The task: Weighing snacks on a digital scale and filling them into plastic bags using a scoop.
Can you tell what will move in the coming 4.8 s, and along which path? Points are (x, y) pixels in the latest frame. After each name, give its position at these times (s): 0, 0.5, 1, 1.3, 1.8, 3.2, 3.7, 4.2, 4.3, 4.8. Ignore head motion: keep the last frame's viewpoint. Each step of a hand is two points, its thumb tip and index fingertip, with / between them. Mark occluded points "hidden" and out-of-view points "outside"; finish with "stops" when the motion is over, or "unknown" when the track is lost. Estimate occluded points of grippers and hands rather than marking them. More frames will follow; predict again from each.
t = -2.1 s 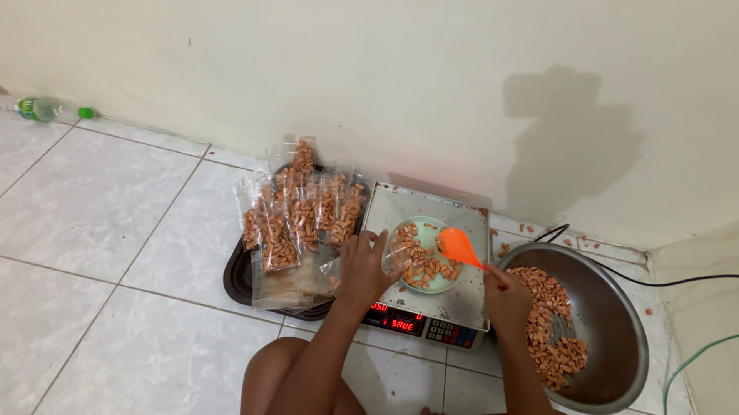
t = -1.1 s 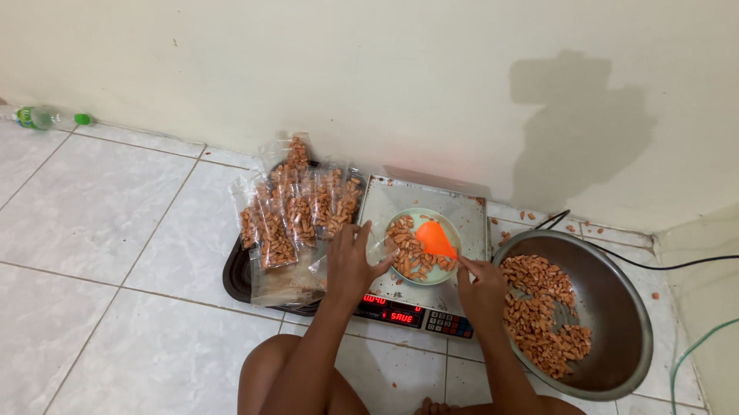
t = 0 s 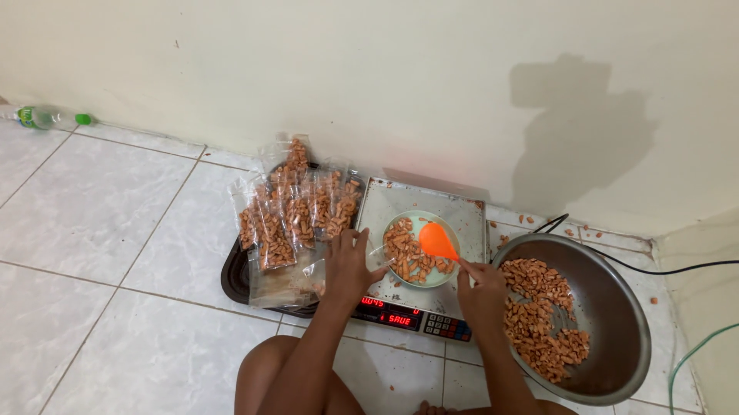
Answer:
orange plastic scoop: (438, 242) (430, 241) (428, 229) (430, 238) (425, 240) (414, 235) (398, 234) (462, 246) (465, 249) (434, 257)
clear plastic bag: (372, 257) (376, 256) (377, 245) (366, 248) (366, 254) (358, 247) (368, 251) (359, 243) (360, 243) (365, 251)
left hand: (384, 270)/(365, 232) (390, 272)/(373, 232) (393, 257)/(369, 221) (383, 260)/(360, 225) (383, 271)/(361, 233) (382, 255)/(351, 222) (387, 261)/(363, 226) (379, 251)/(351, 218) (381, 254)/(352, 219) (387, 260)/(359, 225)
right hand: (463, 272)/(460, 261) (463, 270)/(461, 258) (457, 273)/(456, 256) (450, 270)/(447, 265) (461, 268)/(457, 256) (447, 258)/(444, 249) (435, 274)/(432, 259) (491, 276)/(486, 266) (493, 278)/(488, 267) (466, 280)/(462, 270)

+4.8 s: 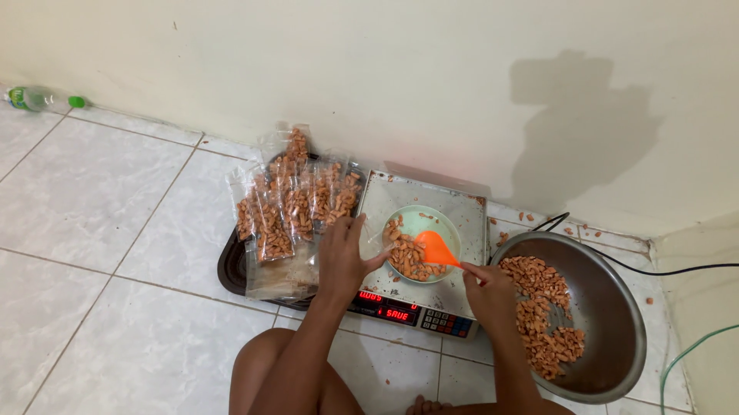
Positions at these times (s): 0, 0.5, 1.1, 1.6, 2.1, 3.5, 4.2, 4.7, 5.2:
orange plastic scoop: (436, 250) (420, 232) (448, 242) (427, 251) (417, 234) (432, 254) (398, 229) (425, 245) (432, 253)
right hand: (468, 273)/(464, 264) (459, 267)/(456, 253) (477, 265)/(473, 256) (462, 271)/(457, 261) (457, 269)/(455, 255) (464, 278)/(456, 265) (434, 273)/(433, 257) (459, 278)/(455, 266) (463, 278)/(456, 266)

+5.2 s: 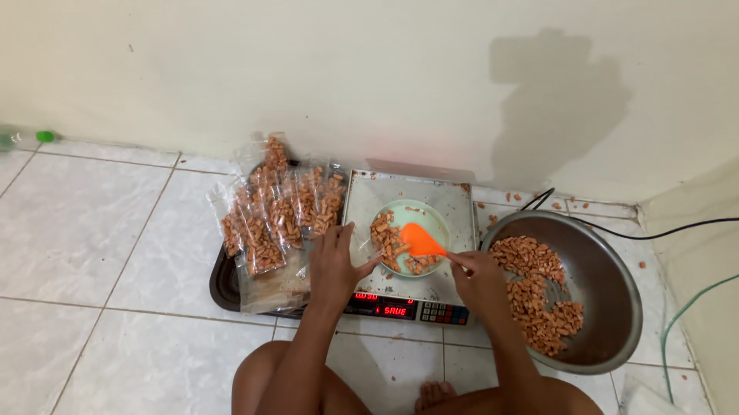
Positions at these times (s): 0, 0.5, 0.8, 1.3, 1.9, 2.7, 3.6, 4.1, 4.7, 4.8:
orange plastic scoop: (421, 242) (416, 231) (386, 227) (408, 219) (409, 222) (389, 236) (398, 225) (402, 223) (425, 236) (418, 241)
clear plastic bag: (358, 249) (359, 250) (361, 249) (349, 242) (362, 247) (346, 240) (347, 248) (354, 251) (349, 244) (349, 243)
left hand: (379, 258)/(351, 225) (379, 263)/(353, 226) (381, 262)/(353, 225) (375, 251)/(343, 220) (378, 258)/(354, 223) (369, 247)/(336, 216) (366, 256)/(338, 222) (374, 260)/(349, 223) (372, 252)/(342, 218) (372, 252)/(341, 219)
right hand: (455, 262)/(446, 252) (455, 252)/(451, 240) (430, 264)/(424, 248) (436, 253)/(428, 237) (449, 254)/(441, 239) (424, 269)/(419, 254) (431, 250)/(424, 237) (445, 252)/(439, 238) (459, 263)/(454, 252) (454, 266)/(447, 254)

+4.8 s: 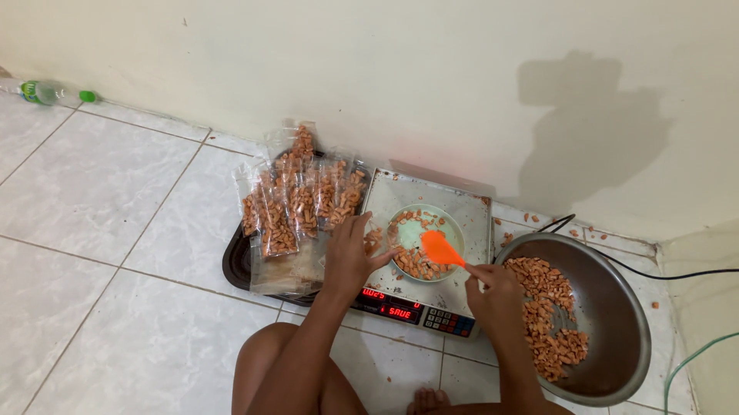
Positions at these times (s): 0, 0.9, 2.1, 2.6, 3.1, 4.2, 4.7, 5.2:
orange plastic scoop: (440, 249) (413, 227) (419, 226) (433, 235) (415, 244) (442, 223) (398, 239) (398, 239)
clear plastic bag: (373, 240) (378, 244) (383, 243) (367, 233) (366, 240) (353, 226) (324, 219) (328, 225)
left hand: (394, 252)/(370, 215) (396, 257)/(374, 218) (401, 257)/(382, 218) (388, 244)/(361, 207) (389, 251)/(362, 213) (381, 232)/(347, 200) (354, 222)/(314, 195) (355, 227)/(316, 198)
right hand: (473, 280)/(467, 267) (451, 274)/(448, 254) (463, 273)/(457, 255) (466, 272)/(463, 258) (452, 270)/(446, 258) (479, 257)/(478, 241) (379, 263)/(373, 257) (405, 248)/(405, 239)

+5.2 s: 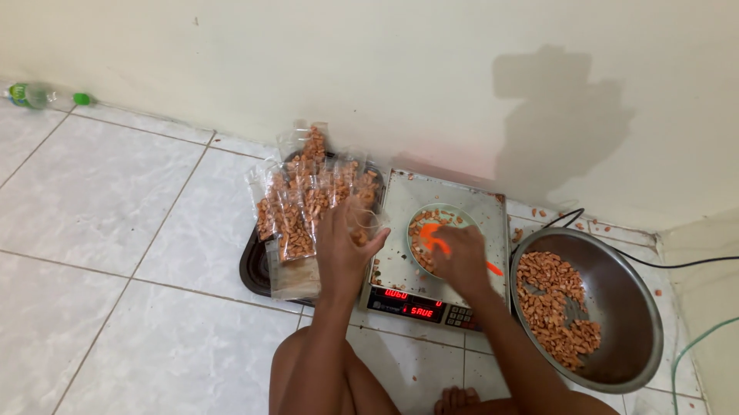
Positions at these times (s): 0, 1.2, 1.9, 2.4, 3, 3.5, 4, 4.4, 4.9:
orange plastic scoop: (433, 237) (463, 223) (460, 212) (479, 225) (485, 244) (481, 244) (484, 236) stops
clear plastic bag: (364, 226) (379, 237) (382, 237) (385, 238) (398, 252) (415, 260) (407, 247) (393, 242) (392, 243)
left hand: (390, 227)/(351, 200) (404, 241)/(375, 209) (406, 242)/(377, 210) (407, 241)/(380, 211) (417, 260)/(397, 224) (434, 274)/(414, 238) (428, 258)/(401, 224) (415, 250)/(385, 217) (413, 251)/(383, 217)
right hand: (433, 245)/(432, 236) (481, 229)/(473, 225) (486, 218)/(479, 213) (504, 237)/(498, 232) (502, 266)/(500, 256) (496, 265)/(490, 259) (494, 263)/(495, 249) (491, 262)/(492, 257) (492, 264)/(490, 261)

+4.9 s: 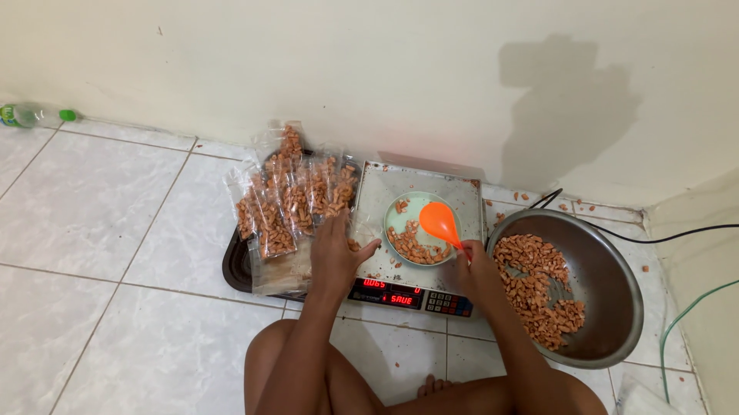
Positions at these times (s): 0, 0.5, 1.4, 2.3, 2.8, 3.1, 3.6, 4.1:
orange plastic scoop: (440, 222) (426, 231) (433, 227) (417, 226) (430, 245) (435, 238) (410, 232) (421, 222)
clear plastic bag: (357, 235) (357, 235) (363, 240) (377, 249) (371, 246) (370, 248) (379, 248) (370, 245)
left hand: (378, 243)/(346, 211) (378, 242)/(347, 210) (384, 247)/(357, 215) (399, 258)/(375, 222) (391, 253)/(365, 221) (393, 257)/(368, 223) (403, 260)/(377, 223) (393, 254)/(364, 221)
right hand: (460, 251)/(460, 248) (447, 264)/(447, 257) (453, 250)/(455, 241) (444, 253)/(445, 238) (453, 264)/(454, 257) (459, 256)/(460, 251) (439, 259)/(441, 243) (443, 245)/(442, 235)

